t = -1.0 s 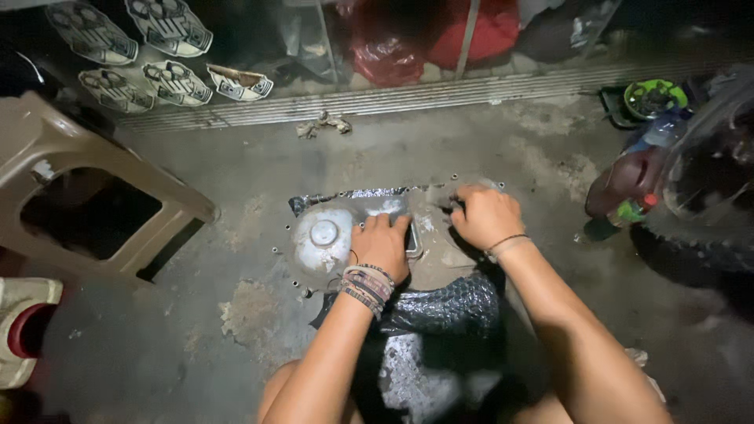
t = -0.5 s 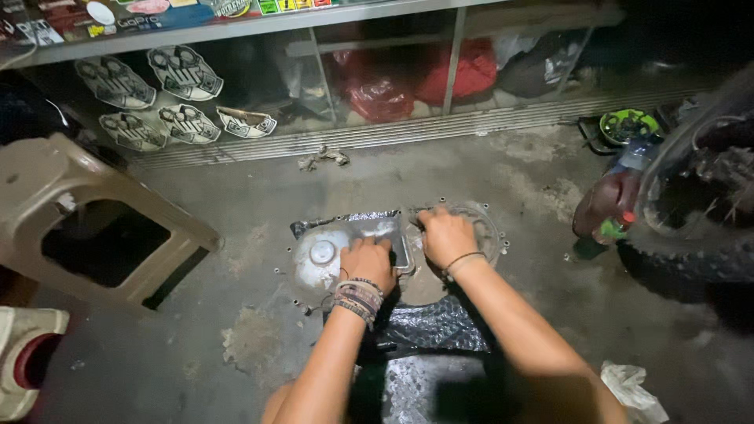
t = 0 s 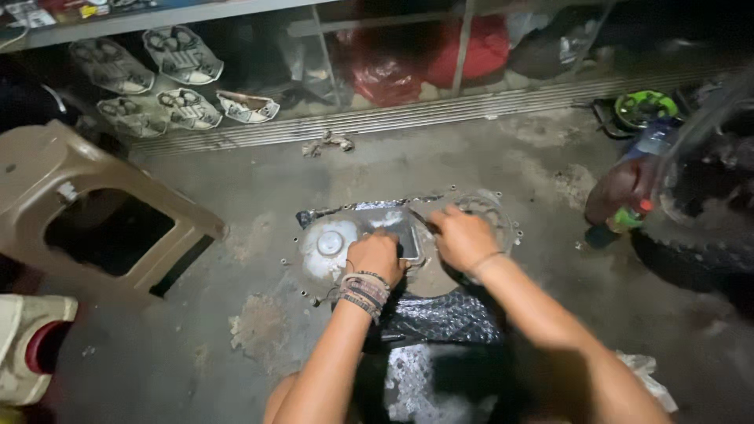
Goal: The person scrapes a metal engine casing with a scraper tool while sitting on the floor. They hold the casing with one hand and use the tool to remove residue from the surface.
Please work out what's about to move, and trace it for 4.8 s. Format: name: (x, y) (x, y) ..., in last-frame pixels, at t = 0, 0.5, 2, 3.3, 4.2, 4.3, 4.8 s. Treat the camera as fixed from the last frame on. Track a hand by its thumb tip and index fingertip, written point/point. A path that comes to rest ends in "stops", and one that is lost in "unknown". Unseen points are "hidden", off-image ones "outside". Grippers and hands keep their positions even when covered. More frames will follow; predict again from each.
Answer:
small metal scraper tool: (426, 223) (429, 227) (454, 239) (449, 274) (443, 253) (443, 253) (450, 279)
left hand: (404, 262)/(394, 249) (403, 263)/(397, 252) (403, 260)/(397, 254) (398, 264)/(404, 253) stops
right hand: (439, 239)/(432, 224) (439, 244)/(435, 233) (467, 262)/(453, 247) (449, 288)/(445, 270) (444, 265)/(437, 250) (444, 264)/(436, 247) (454, 295)/(444, 273)

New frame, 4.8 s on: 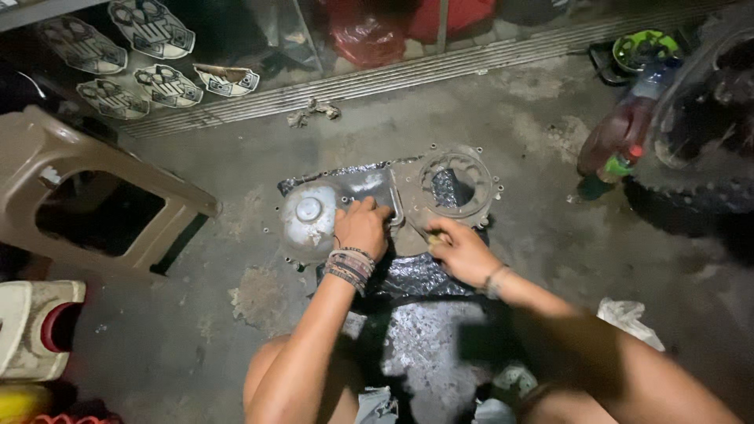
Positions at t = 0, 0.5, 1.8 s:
small metal scraper tool: (429, 237) (432, 244) (423, 222)
right hand: (432, 252)/(424, 232) (434, 257)/(428, 238) (426, 236)/(420, 219)

